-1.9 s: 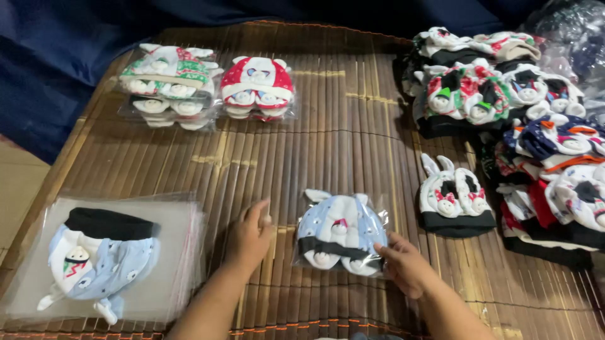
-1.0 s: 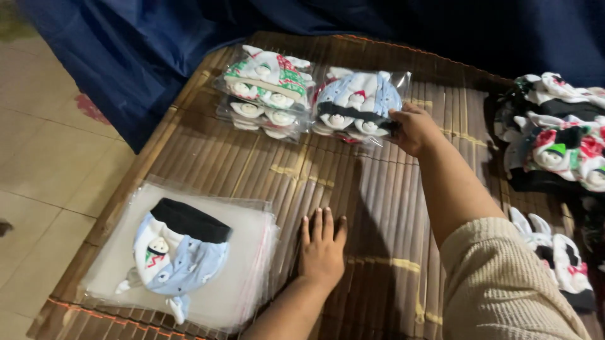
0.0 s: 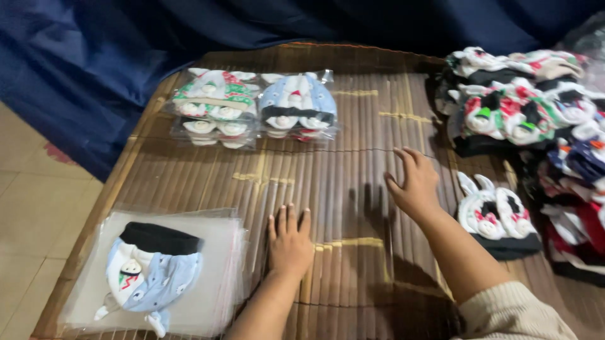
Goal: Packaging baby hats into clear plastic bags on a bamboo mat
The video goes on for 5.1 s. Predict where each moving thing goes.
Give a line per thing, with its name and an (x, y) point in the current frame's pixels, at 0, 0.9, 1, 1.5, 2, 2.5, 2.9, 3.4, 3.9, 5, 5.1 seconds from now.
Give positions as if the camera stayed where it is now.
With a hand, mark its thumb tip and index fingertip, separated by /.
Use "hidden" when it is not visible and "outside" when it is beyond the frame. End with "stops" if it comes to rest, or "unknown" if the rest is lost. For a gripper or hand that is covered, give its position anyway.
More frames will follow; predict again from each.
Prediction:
white bunny-ear hat with black brim: (497, 221) (496, 222) (496, 222) (428, 230) (386, 256) (377, 253) (377, 258) (377, 258) (377, 258) (389, 268) (385, 267)
white baby bootie with red bow: (513, 213) (514, 213) (513, 214) (447, 230) (409, 242) (397, 238) (400, 243) (456, 228) (444, 240) (518, 264) (518, 264)
white baby bootie with red bow: (484, 216) (477, 217) (476, 217) (411, 227) (371, 252) (363, 240) (369, 243) (320, 223) (330, 235) (335, 242) (335, 242)
left hand: (305, 235)/(307, 211) (302, 234)/(306, 212) (302, 234)/(305, 212) (300, 232)/(304, 210) (302, 231)/(304, 213) (385, 275)/(392, 241) (357, 265)/(367, 238) (316, 240)/(316, 214) (326, 256)/(328, 233) (362, 268)/(371, 265) (356, 268)/(367, 264)
right hand: (388, 177)/(396, 151) (483, 253)/(464, 216) (480, 250)/(464, 217) (403, 249)/(404, 215) (373, 280)/(375, 246) (395, 277)/(391, 244) (401, 274)/(390, 245) (462, 248)/(456, 221) (427, 275)/(420, 242) (419, 289)/(406, 276) (421, 286)/(409, 273)

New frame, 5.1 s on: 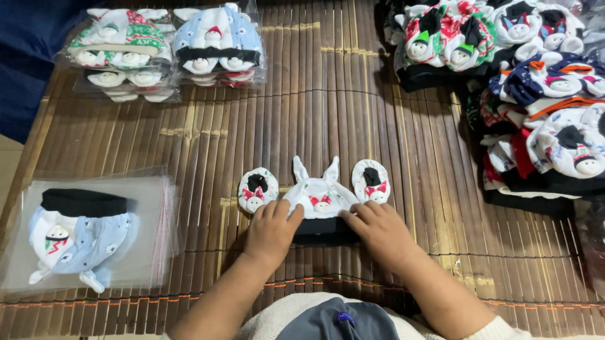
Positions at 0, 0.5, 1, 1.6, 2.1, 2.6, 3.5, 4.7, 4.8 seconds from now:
white bunny-ear hat with black brim: (318, 208) (323, 162) (319, 183) (316, 184) (319, 185) (319, 184) (322, 176) (324, 177) (325, 179)
white baby bootie with red bow: (371, 182) (371, 182) (371, 182) (371, 182) (376, 178) (409, 178) (345, 197) (330, 207) (332, 210)
left hand: (290, 211)/(300, 207) (282, 160)/(290, 146) (306, 198)/(320, 185) (308, 212)/(323, 190) (306, 211)/(323, 189) (302, 209)/(310, 193) (317, 186)/(320, 178) (319, 187)/(321, 175) (325, 192)/(330, 179)
right hand: (354, 223)/(341, 211) (363, 164)/(352, 148) (342, 225)/(336, 185) (352, 218)/(338, 198) (374, 211)/(364, 187) (421, 188)/(416, 170) (326, 226)/(313, 218) (337, 220)/(327, 206) (339, 220)/(332, 206)

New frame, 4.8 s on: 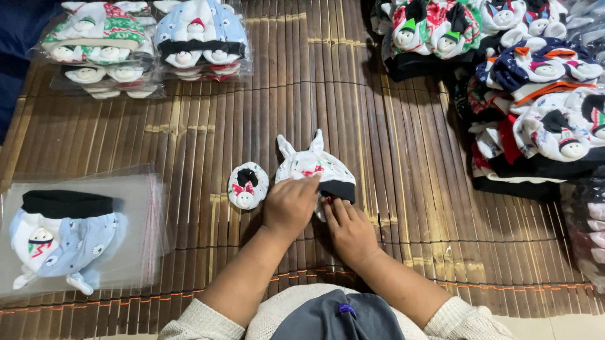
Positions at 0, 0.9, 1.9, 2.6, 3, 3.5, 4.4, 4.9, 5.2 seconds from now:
white baby bootie with red bow: (322, 206) hidden (333, 211) (333, 211) (338, 210) (340, 206) (344, 204) (344, 208) (343, 211)
left hand: (316, 189)/(320, 176) (320, 190)/(330, 183) (311, 202)/(310, 205) (303, 205)/(310, 203) (334, 211)/(333, 213) (341, 208)/(342, 214) (342, 208)/(336, 195) (338, 216)/(339, 203) (337, 218)/(336, 208)
right hand: (331, 217)/(324, 203) (336, 194)/(335, 195) (355, 195)/(352, 183) (350, 209)/(351, 201) (352, 205)/(354, 199) (354, 206)/(355, 199) (354, 203)/(352, 198) (356, 206)/(353, 200) (355, 210)/(355, 205)

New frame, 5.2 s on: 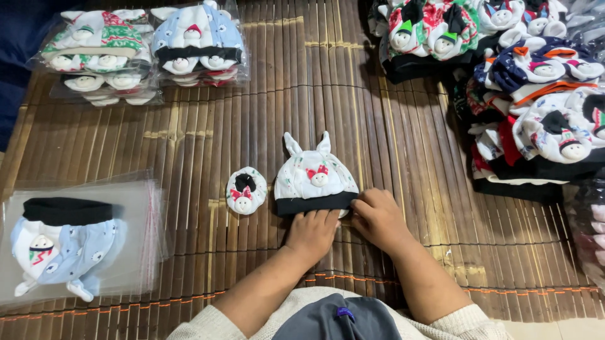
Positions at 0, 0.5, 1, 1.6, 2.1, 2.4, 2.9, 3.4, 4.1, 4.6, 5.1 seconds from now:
white baby bootie with red bow: (342, 213) (327, 212) stops
white baby bootie with red bow: (246, 191) (246, 191) (246, 191) (246, 191) (246, 191) (246, 191) (246, 191) (246, 191) (240, 186) (302, 150) (362, 170)
left hand: (336, 221)/(336, 211) (312, 234)/(320, 216) (297, 212)/(300, 212) (310, 199)/(308, 198) (311, 211)/(307, 207) (307, 197)/(304, 171) (307, 202)/(300, 164) (313, 201)/(297, 167) (307, 201)/(294, 177) (316, 198)/(299, 173) (307, 224)/(304, 180)
right hand: (355, 213)/(354, 208) (352, 211)/(353, 204) (348, 208)/(349, 200) (334, 218)/(338, 220) (331, 223)/(336, 221) (327, 199)/(323, 182) (311, 196)/(312, 167) (304, 188)/(309, 163) (252, 199)/(249, 181) (318, 147)/(318, 125) (371, 175)/(378, 162)

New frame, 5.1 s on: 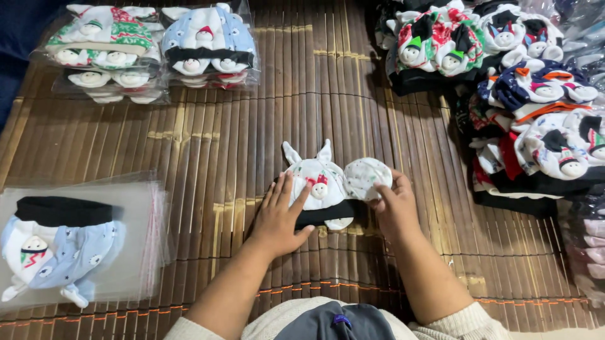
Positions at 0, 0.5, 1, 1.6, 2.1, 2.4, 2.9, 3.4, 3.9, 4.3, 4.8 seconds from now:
white baby bootie with red bow: (368, 178) (348, 177) (296, 211) (294, 218) (293, 216) (292, 219) (293, 222) (295, 224) (302, 224) stops
left hand: (311, 229)/(310, 184) (291, 211)/(291, 202) (280, 199)/(279, 194) (285, 209)/(286, 199) (289, 207)/(291, 200) (279, 212)/(282, 200) (282, 219)/(284, 202) (285, 215)/(285, 207) (282, 214)/(288, 211) (279, 215)/(288, 214) (283, 220)/(290, 225)
right hand: (376, 182)/(383, 170) (353, 196)/(356, 175) (296, 226)/(287, 219) (293, 229)/(295, 210) (291, 230)/(296, 220) (297, 235)/(298, 218) (307, 234)/(299, 217) (299, 234)/(299, 226) (351, 217)/(348, 203) (354, 215)/(353, 208) (353, 216)/(353, 210)

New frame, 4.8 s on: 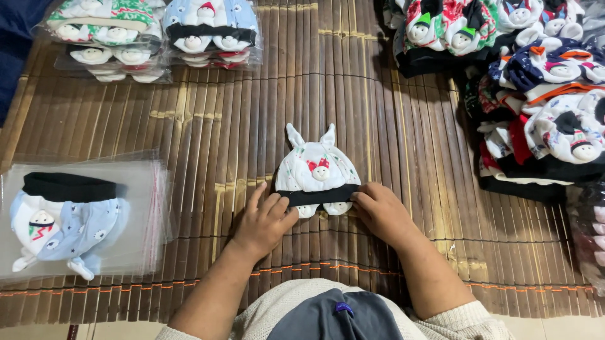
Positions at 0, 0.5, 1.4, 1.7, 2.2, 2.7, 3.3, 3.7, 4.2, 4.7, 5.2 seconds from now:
left hand: (284, 208)/(291, 212) (303, 216)/(308, 213) (351, 207)/(350, 213) (314, 199)/(323, 187) (322, 200)/(316, 197) (311, 178)/(308, 145) (299, 182)/(284, 151) (176, 218)/(154, 197) (140, 230)/(131, 220) (151, 222)/(147, 210) (190, 233)/(148, 204)
right hand: (356, 205)/(356, 199) (357, 201)/(355, 195) (361, 201)/(358, 195) (351, 198)/(349, 192) (347, 203)/(351, 198) (318, 171)/(318, 146) (325, 175)/(326, 150) (335, 169)/(329, 157) (337, 167)/(330, 157) (222, 224)/(219, 194) (177, 199)/(165, 194)

